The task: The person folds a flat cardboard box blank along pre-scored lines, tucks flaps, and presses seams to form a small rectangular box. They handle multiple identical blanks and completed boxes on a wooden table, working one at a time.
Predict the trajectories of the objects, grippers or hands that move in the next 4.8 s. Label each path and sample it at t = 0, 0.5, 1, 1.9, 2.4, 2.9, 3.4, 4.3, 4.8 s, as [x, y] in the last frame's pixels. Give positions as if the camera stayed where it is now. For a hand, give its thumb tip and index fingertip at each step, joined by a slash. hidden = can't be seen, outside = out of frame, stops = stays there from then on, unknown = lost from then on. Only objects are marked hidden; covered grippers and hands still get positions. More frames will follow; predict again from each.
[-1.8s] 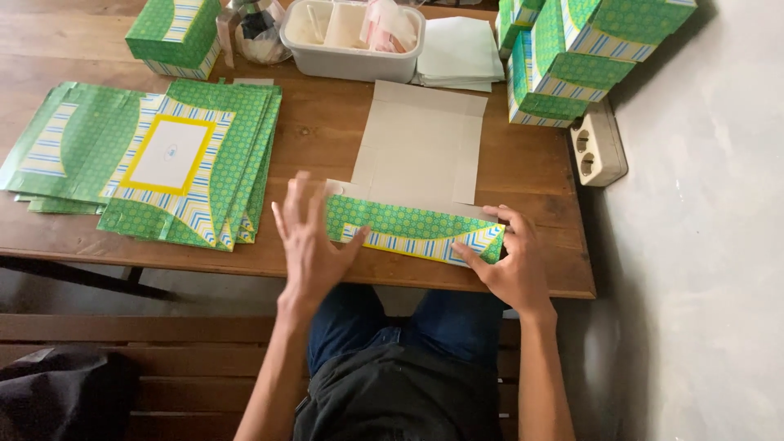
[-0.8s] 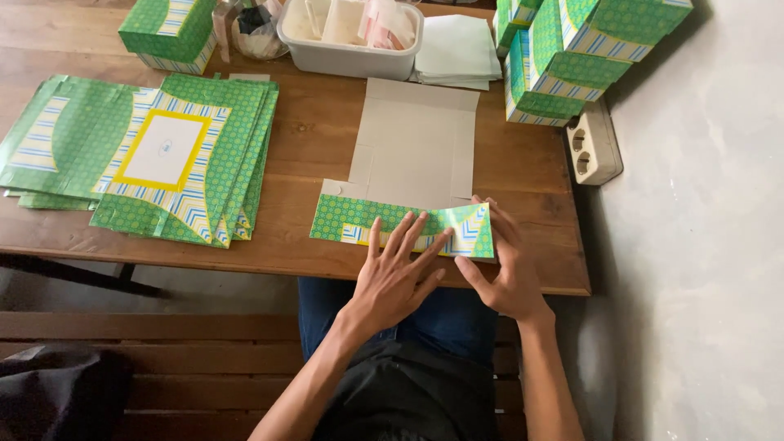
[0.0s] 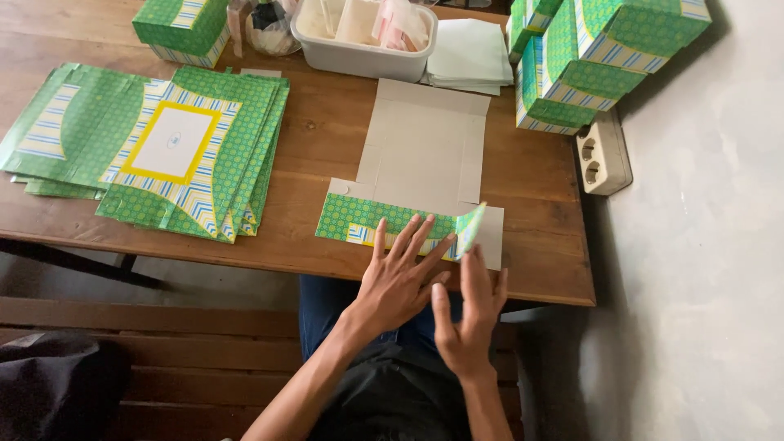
left hand: [447, 275]/[454, 236] [411, 271]/[406, 208] [432, 282]/[425, 221] [443, 298]/[429, 224] [422, 290]/[426, 223] [428, 279]/[426, 223] [442, 297]/[428, 224] [427, 281]/[426, 222] [425, 294]/[428, 223]
right hand: [438, 289]/[465, 252] [427, 285]/[427, 252] [432, 285]/[439, 250] [429, 221]/[450, 191] [428, 267]/[442, 227] [428, 277]/[443, 246] [434, 226]/[437, 197] [436, 285]/[444, 253] [432, 246]/[442, 217]

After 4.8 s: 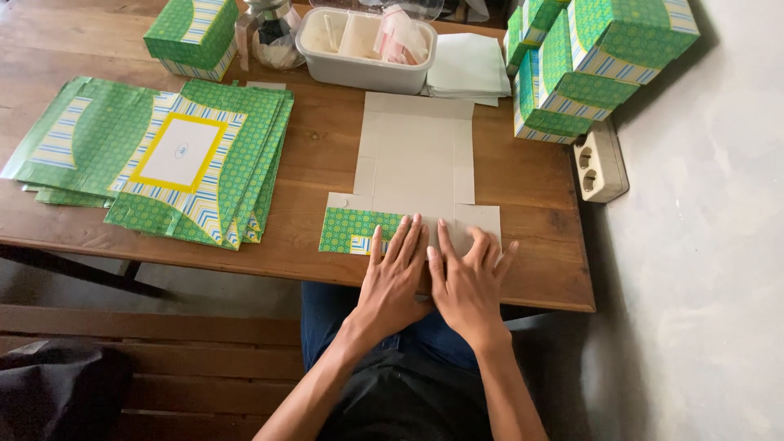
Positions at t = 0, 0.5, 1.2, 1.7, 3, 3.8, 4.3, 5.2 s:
left hand: [424, 300]/[427, 230] [427, 306]/[426, 231] [375, 281]/[380, 211] [355, 258]/[321, 211] [375, 261]/[317, 201] [396, 291]/[384, 221] [399, 278]/[390, 226] [388, 269]/[376, 236]
right hand: [431, 252]/[440, 224] [433, 238]/[440, 207] [384, 241]/[394, 207] [379, 241]/[389, 208] [375, 246]/[370, 225] [406, 243]/[407, 199] [404, 245]/[397, 206] [390, 250]/[391, 218]

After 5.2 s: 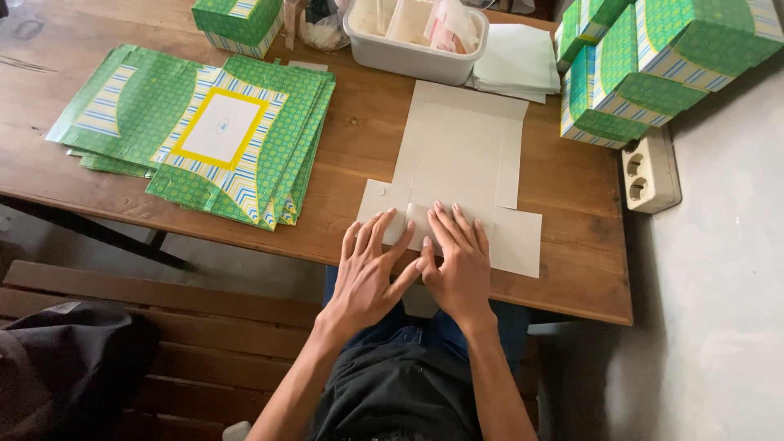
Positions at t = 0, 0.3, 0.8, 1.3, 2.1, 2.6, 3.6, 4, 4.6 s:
left hand: [426, 265]/[414, 229] [428, 244]/[416, 213] [426, 226]/[420, 197] [409, 279]/[403, 240] [432, 239]/[415, 204] [433, 243]/[414, 209] [426, 258]/[408, 228] [428, 223]/[417, 199] [440, 262]/[404, 200]
right hand: [426, 245]/[429, 212] [427, 245]/[430, 211] [421, 238]/[431, 208] [427, 241]/[432, 211] [424, 241]/[430, 211] [426, 244]/[431, 209] [424, 243]/[430, 211] [423, 244]/[429, 212] [454, 266]/[489, 216]

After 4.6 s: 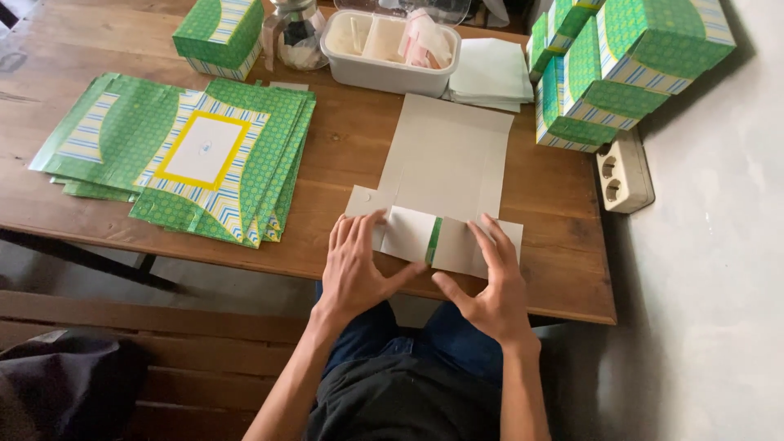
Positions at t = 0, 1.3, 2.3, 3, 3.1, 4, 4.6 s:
green patterned cardboard box blank: [440, 201] [441, 206] [433, 217] [420, 216] [417, 219] [456, 255] [479, 251]
left hand: [423, 271]/[384, 212] [350, 254]/[358, 254] [396, 249]/[419, 238] [403, 283]/[412, 270] [413, 304]/[422, 295] [431, 269]/[443, 240] [455, 283]/[469, 238]
right hand: [435, 275]/[467, 223] [522, 296]/[511, 287] [508, 243]/[493, 213] [477, 314]/[451, 325] [476, 305]/[462, 296] [561, 263]/[551, 243] [645, 259]/[600, 242]

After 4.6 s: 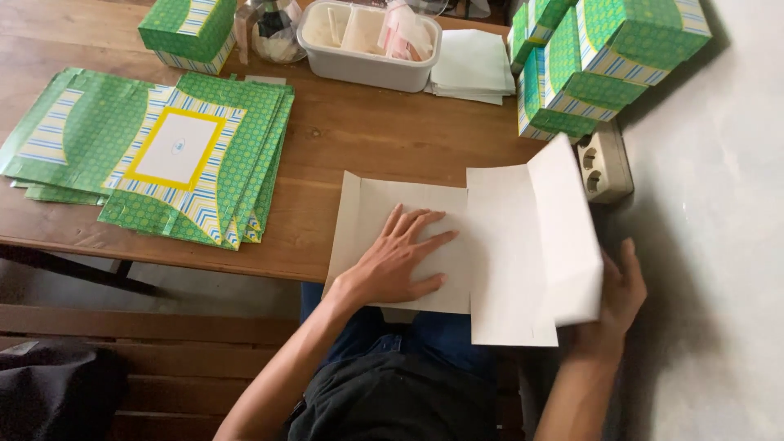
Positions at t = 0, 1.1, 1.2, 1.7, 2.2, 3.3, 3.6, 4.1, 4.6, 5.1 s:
green patterned cardboard box blank: [466, 247] [414, 245] [416, 244] [414, 252] [412, 252] [411, 253] [412, 247] stops
left hand: [443, 281]/[455, 235] [430, 267]/[433, 223] [429, 259]/[429, 207] [387, 213]/[399, 194] [445, 279]/[449, 230] [456, 290]/[449, 230] [451, 287]/[458, 229] [452, 287]/[452, 229] [455, 289]/[453, 234] [454, 290]/[450, 235]
right hand: [628, 250]/[584, 235] [443, 286]/[446, 244] [439, 287]/[448, 243] [429, 292]/[438, 250] [492, 304]/[486, 275] [464, 299]/[458, 269] [455, 302]/[454, 269] [452, 288]/[455, 250] [453, 212]/[468, 185] [455, 232]/[469, 196]

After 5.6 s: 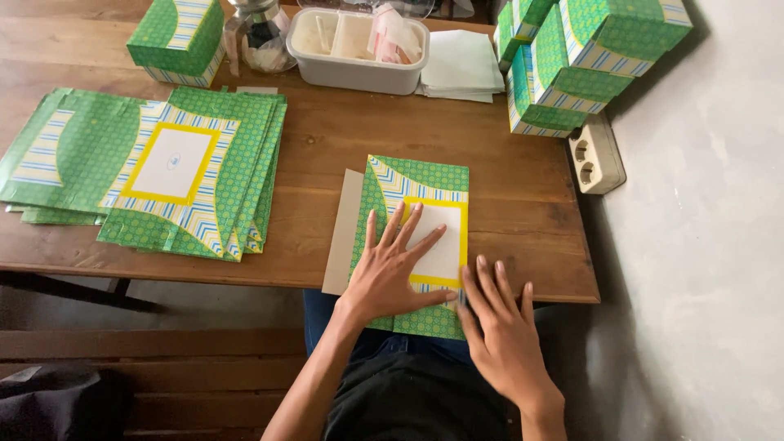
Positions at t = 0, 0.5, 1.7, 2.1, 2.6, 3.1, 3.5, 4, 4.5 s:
left hand: [453, 296]/[446, 224] [454, 300]/[448, 224] [454, 303]/[445, 224] [456, 300]/[446, 224] [457, 307]/[446, 230] [457, 307]/[445, 230] [450, 301]/[441, 224] [434, 277]/[428, 226] [394, 266]/[354, 214]
right hand: [458, 310]/[463, 266] [455, 289]/[454, 253] [453, 307]/[455, 265] [459, 289]/[454, 253] [462, 217]/[460, 186] [462, 254]/[458, 222] [460, 312]/[456, 272] [451, 231]/[456, 203] [468, 230]/[466, 213]

